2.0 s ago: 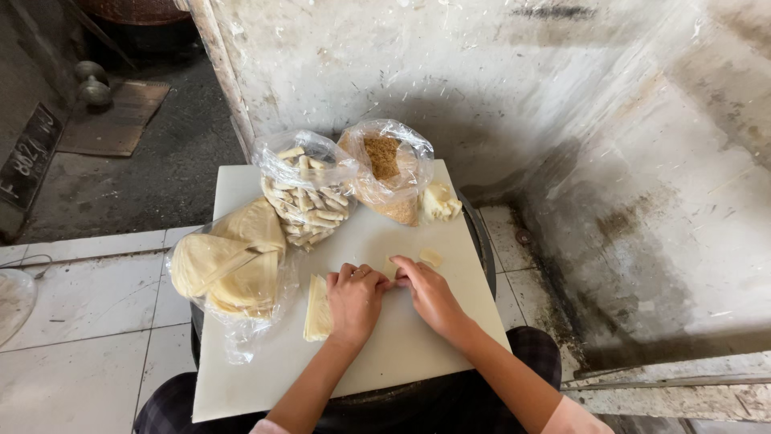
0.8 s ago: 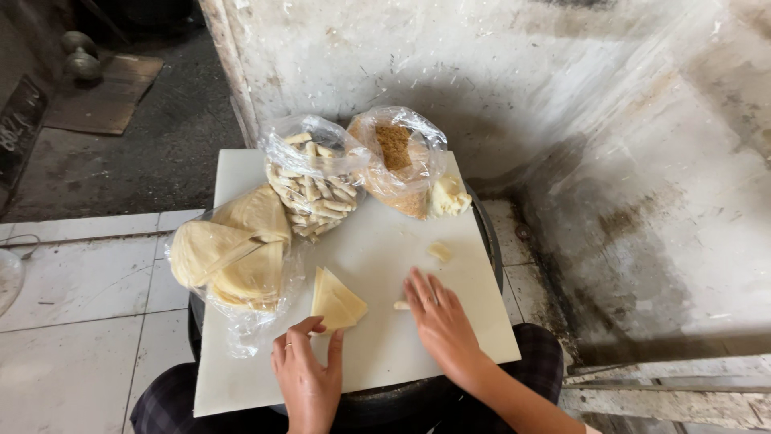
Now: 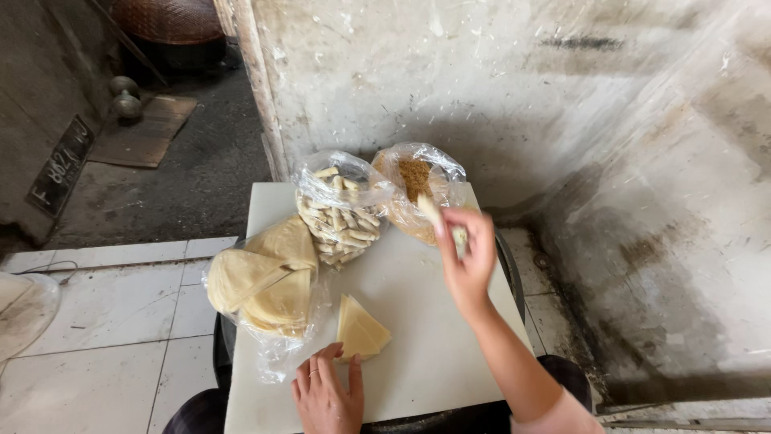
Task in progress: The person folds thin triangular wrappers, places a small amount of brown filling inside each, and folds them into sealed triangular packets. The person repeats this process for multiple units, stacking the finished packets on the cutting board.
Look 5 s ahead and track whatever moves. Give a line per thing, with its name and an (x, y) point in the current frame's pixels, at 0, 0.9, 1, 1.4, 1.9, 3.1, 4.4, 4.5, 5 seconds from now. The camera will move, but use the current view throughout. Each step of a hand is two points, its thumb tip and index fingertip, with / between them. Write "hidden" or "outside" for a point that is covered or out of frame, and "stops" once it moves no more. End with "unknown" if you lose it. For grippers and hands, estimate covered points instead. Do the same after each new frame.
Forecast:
small thin torn wrapper piece: hidden hidden hidden (366, 321) (422, 294) (451, 306) (475, 323) (474, 321) (443, 325)
single thin pastry wrapper: hidden hidden hidden hidden hidden (363, 326) (449, 317) (446, 316) (438, 319)
left hand: (355, 356)/(336, 343) (333, 360)/(318, 347) (333, 359)/(319, 346) (347, 357)/(326, 337) (390, 356)/(376, 335) (340, 339)/(336, 335) (433, 317)/(423, 314) (429, 323)/(417, 314) (412, 316)/(411, 305)
right hand: (438, 230)/(450, 219) (365, 351)/(358, 339) (363, 359)/(357, 345) (374, 327)/(376, 322) (435, 304)/(435, 298) (462, 309)/(459, 306) (485, 326)/(486, 316) (485, 324)/(486, 313) (449, 322)/(453, 306)

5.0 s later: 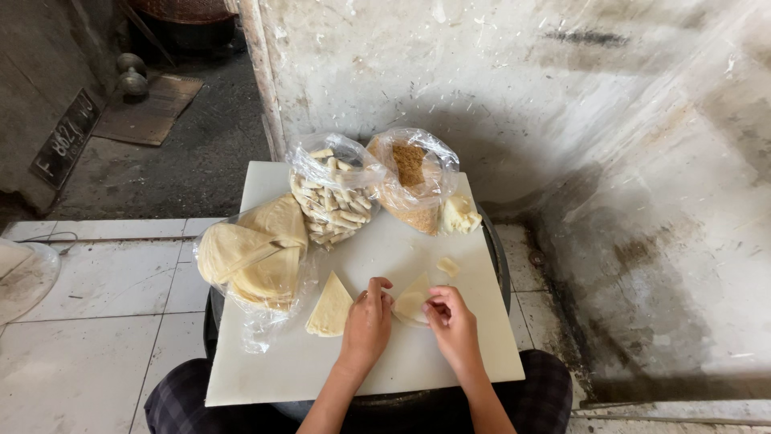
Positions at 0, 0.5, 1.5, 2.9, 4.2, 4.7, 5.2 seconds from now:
left hand: (386, 296)/(386, 285) (395, 304)/(388, 286) (390, 310)/(390, 294) stops
right hand: (423, 304)/(429, 289) (420, 306)/(434, 282) (459, 239)/(454, 220) (460, 249)/(449, 228) (446, 277)/(427, 265) (450, 305)/(420, 280) (450, 297)/(420, 279)

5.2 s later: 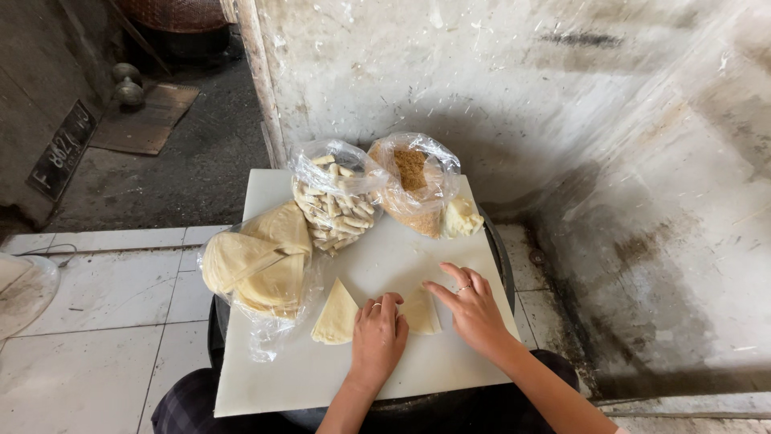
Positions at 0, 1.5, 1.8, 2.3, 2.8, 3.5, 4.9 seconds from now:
small folded yellowish wrapper scrap: (452, 268) (452, 268) (452, 268) (452, 268) (452, 268) (452, 268) (404, 171)
right hand: (459, 303)/(428, 285) (466, 307)/(435, 284) (451, 304)/(425, 282) (448, 307)/(415, 289) (459, 318)/(426, 296) (468, 322)/(439, 314) (411, 170)/(408, 166)

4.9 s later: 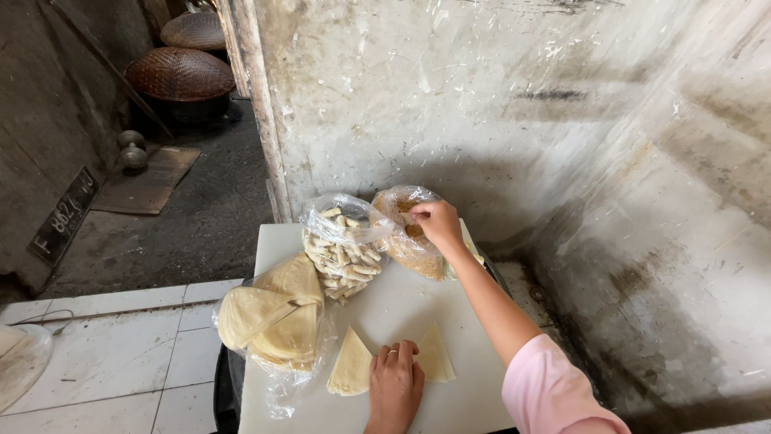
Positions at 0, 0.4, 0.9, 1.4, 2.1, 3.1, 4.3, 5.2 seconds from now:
small folded yellowish wrapper scrap: (408, 217) (413, 217) (420, 211) (410, 212) (411, 219) (411, 217) (440, 350) (444, 351)
right hand: (415, 216)/(412, 212) (423, 217)/(419, 212) (426, 208)/(421, 206) (421, 213)/(418, 207) (417, 219)/(410, 216) (421, 218)/(416, 214) (450, 351)/(447, 343) (460, 359)/(449, 347)

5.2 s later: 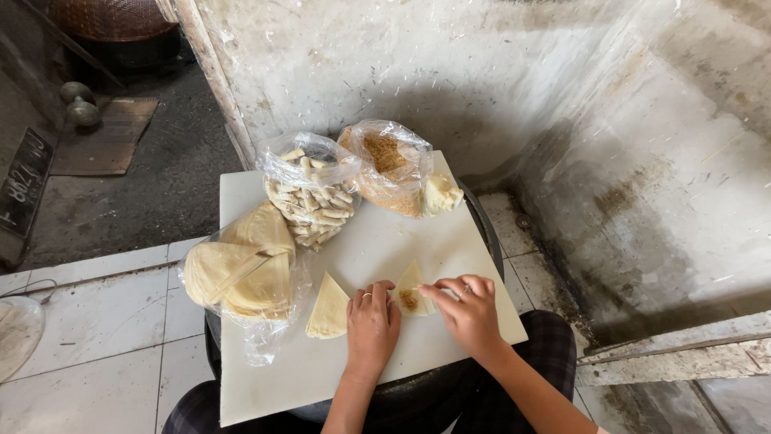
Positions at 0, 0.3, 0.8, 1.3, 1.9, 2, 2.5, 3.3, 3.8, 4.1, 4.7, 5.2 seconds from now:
single thin pastry wrapper: (412, 293) (412, 293) (412, 293) (411, 300) (411, 300) (410, 299) (408, 298) (408, 301) (407, 301) (407, 301) (409, 314) (399, 292)
small folded yellowish wrapper scrap: (418, 291) (448, 274) (454, 275) stops
left hand: (391, 303)/(391, 288) (392, 310)/(391, 297) (395, 330)/(388, 315) (400, 338)/(394, 319) (396, 341)/(394, 321) (396, 340)/(393, 320) (396, 321)/(396, 319) (401, 321)/(394, 315) (399, 309)/(392, 311) (395, 309)/(393, 309) (399, 317)/(382, 298) (333, 327)/(314, 319)
right hand: (437, 296)/(424, 285) (460, 272)/(458, 261) (446, 299)/(447, 295) (421, 317)/(428, 307) (420, 318)/(431, 288) (420, 318)/(429, 287) (418, 333)/(420, 312) (414, 319)/(417, 308) (417, 310)/(412, 306) (420, 306)/(412, 301) (429, 331)/(415, 316) (428, 295)/(397, 263)

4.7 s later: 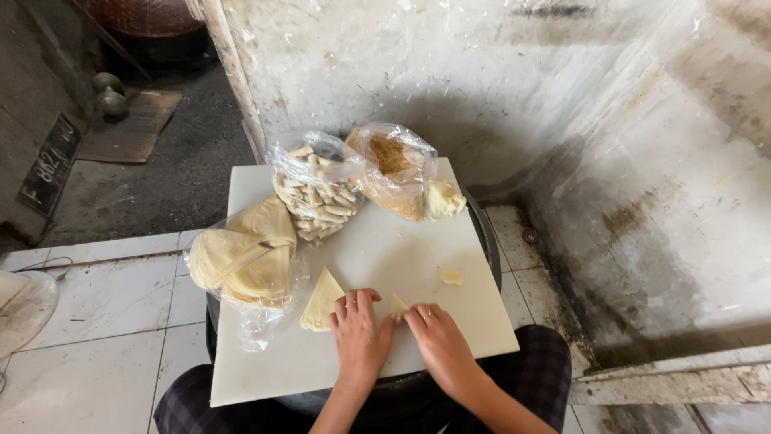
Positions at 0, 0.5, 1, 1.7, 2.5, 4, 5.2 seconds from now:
stack of triangular wrappers: (323, 303) (323, 303) (323, 303) (323, 303) (351, 277) (377, 230) (376, 239)
single thin pastry wrapper: (399, 312) (395, 294) (369, 292) hidden hidden hidden hidden
left hand: (391, 317)/(375, 297) (324, 320)/(307, 310) (332, 324)/(318, 316) (302, 331)/(281, 324) (334, 302)/(307, 285) (357, 218)/(379, 223) (362, 225)/(369, 230)
right hand: (419, 334)/(406, 317) (422, 298)/(394, 264) (380, 300)/(379, 279) (328, 161)/(322, 158) (353, 270)/(347, 245) (382, 234)/(385, 228) (386, 234)/(387, 226)

